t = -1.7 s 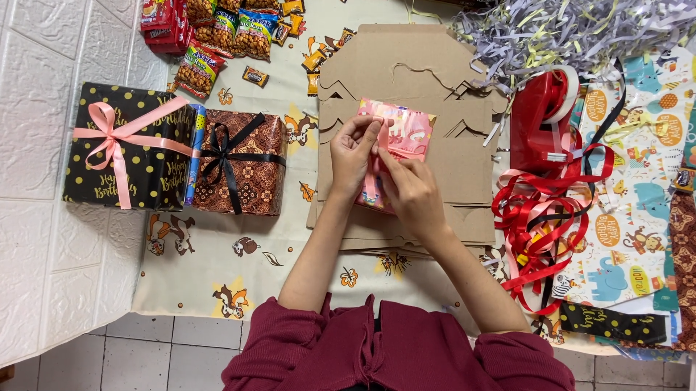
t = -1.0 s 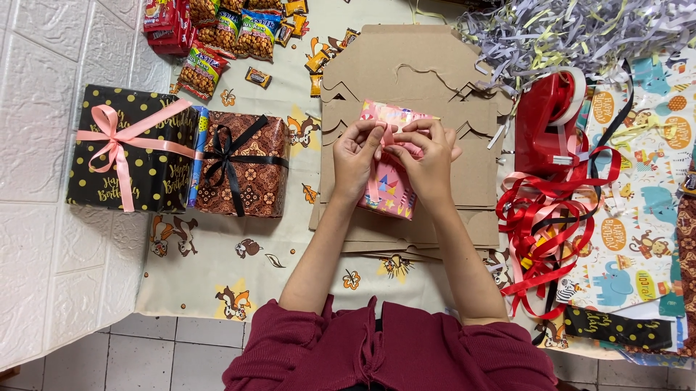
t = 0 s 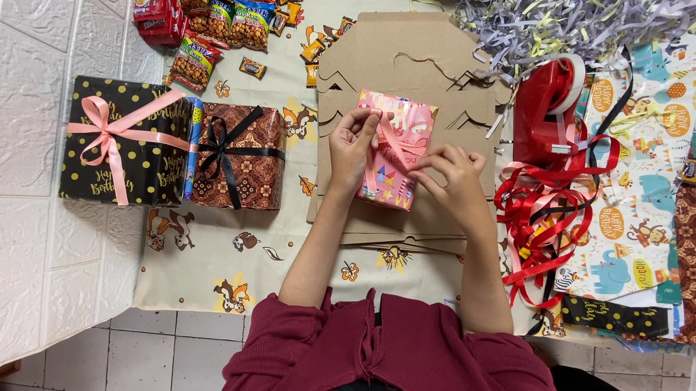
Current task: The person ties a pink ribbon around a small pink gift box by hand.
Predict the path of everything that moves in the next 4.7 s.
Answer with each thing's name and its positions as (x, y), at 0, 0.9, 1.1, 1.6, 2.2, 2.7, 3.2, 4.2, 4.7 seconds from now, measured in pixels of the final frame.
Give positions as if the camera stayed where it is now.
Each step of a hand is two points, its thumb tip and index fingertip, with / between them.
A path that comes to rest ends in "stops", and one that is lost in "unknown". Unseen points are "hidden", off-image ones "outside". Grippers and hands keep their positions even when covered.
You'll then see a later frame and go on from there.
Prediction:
pink satin ribbon: (390, 143) (390, 169) (394, 170) (404, 156) (400, 160) (488, 142) (365, 64) (393, 90) (470, 35)
small pink birthday gift box: (393, 150) (393, 150) (393, 150) (387, 159) (406, 168) (412, 182) stops
left hand: (375, 116)/(377, 111) (379, 227)/(387, 215) (375, 229)/(371, 224) (372, 136)/(369, 135) (407, 123)/(416, 126) (316, 74)/(334, 78) (406, 66)/(413, 53) (418, 17)/(420, 20) (475, 35)/(468, 41)
right hand: (409, 175)/(411, 170) (456, 138)/(464, 101) (424, 161)/(425, 140) (421, 165)/(429, 149) (486, 184)/(490, 113) (600, 135)/(551, 92) (486, 197)/(471, 111) (457, 131)/(418, 117) (448, 72)/(470, 90)

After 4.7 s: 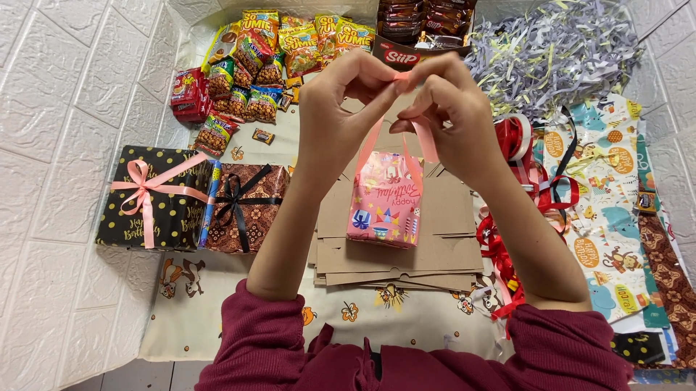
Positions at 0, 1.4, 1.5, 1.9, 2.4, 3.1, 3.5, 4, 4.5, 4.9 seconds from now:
pink satin ribbon: (401, 85) (424, 104) (422, 99) (421, 87) (422, 93) (421, 113) (434, 97) (421, 103) (415, 122) (417, 124)
left hand: (401, 83)/(396, 86) (393, 78)/(400, 76) (402, 78)/(411, 76) (392, 57)/(399, 31) (416, 70)/(428, 34) (426, 78)/(438, 54) (421, 75)/(418, 30) (420, 98)/(416, 37) (412, 141)/(415, 134) (411, 125)/(424, 116)
right hand: (397, 110)/(410, 120) (408, 93)/(405, 90) (407, 83)/(404, 82) (415, 64)/(432, 65) (417, 77)/(425, 73) (413, 123)/(426, 100) (431, 114)/(435, 109) (410, 117)/(407, 113) (398, 122)/(394, 121) (426, 109)/(465, 46)

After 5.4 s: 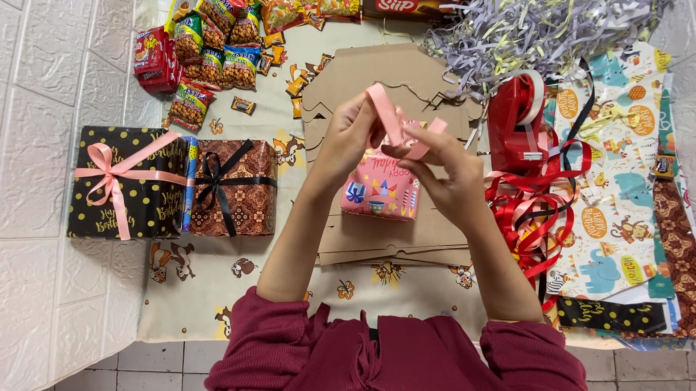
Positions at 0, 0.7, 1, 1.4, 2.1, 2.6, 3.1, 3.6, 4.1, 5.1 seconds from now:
pink satin ribbon: (394, 128) (411, 153) (402, 154) (385, 154) (385, 169) (382, 169) (381, 169) (381, 168) stops
left hand: (375, 93)/(394, 125) (405, 140)/(403, 140) (392, 140)/(408, 145) (289, 142)/(313, 159) (324, 260)/(335, 244) (384, 186)/(365, 174) (381, 177)/(374, 178) (375, 177)/(377, 175) (383, 183)/(379, 180) (382, 186)/(377, 186)
right hand: (402, 162)/(408, 127) (400, 155)/(396, 125) (406, 147)/(397, 126) (475, 137)/(475, 123) (470, 148)/(474, 123) (413, 159)/(407, 152) (399, 154)/(401, 155) (398, 161)/(400, 156) (388, 154)/(390, 153) (389, 145)/(393, 149)

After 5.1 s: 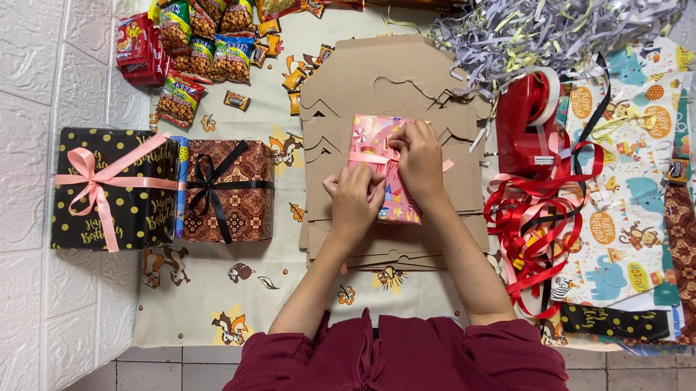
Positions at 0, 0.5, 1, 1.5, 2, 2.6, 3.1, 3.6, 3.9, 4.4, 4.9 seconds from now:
left hand: (383, 183)/(377, 183) (380, 177)/(374, 178) (388, 205)/(386, 199) (393, 151)/(396, 147) (385, 146)/(387, 141) (387, 152)/(395, 148) (369, 146)/(370, 140) (372, 143)/(371, 133) stops
right hand: (390, 139)/(395, 143) (388, 134)/(394, 138) (388, 135)/(395, 139) (390, 138)/(396, 138) (389, 138)/(392, 138) (394, 132)/(409, 132) (383, 154)/(386, 152) (377, 189)/(377, 162) (386, 177)/(389, 176) (375, 152)/(384, 149) (380, 150)/(385, 146)

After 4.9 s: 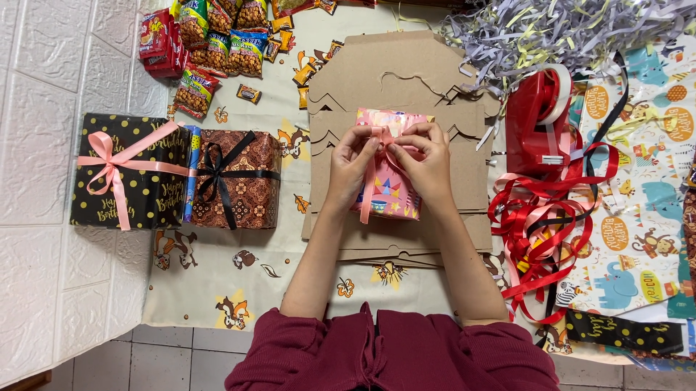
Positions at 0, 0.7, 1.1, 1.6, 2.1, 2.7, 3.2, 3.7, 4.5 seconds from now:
left hand: (377, 138)/(377, 127) (370, 134)/(375, 118) (377, 139)/(384, 123) (380, 149)/(389, 135) (376, 145)/(384, 134) (375, 145)/(384, 128) (376, 146)/(386, 134) (385, 146)/(388, 143) (384, 150)/(386, 138)
right hand: (387, 146)/(393, 142) (390, 143)/(393, 141) (388, 144)/(394, 139) (387, 148)/(390, 145) (387, 144)/(390, 143) (388, 142)/(390, 141) (384, 143)/(413, 139) (383, 149)/(411, 147) (387, 148)/(400, 136)

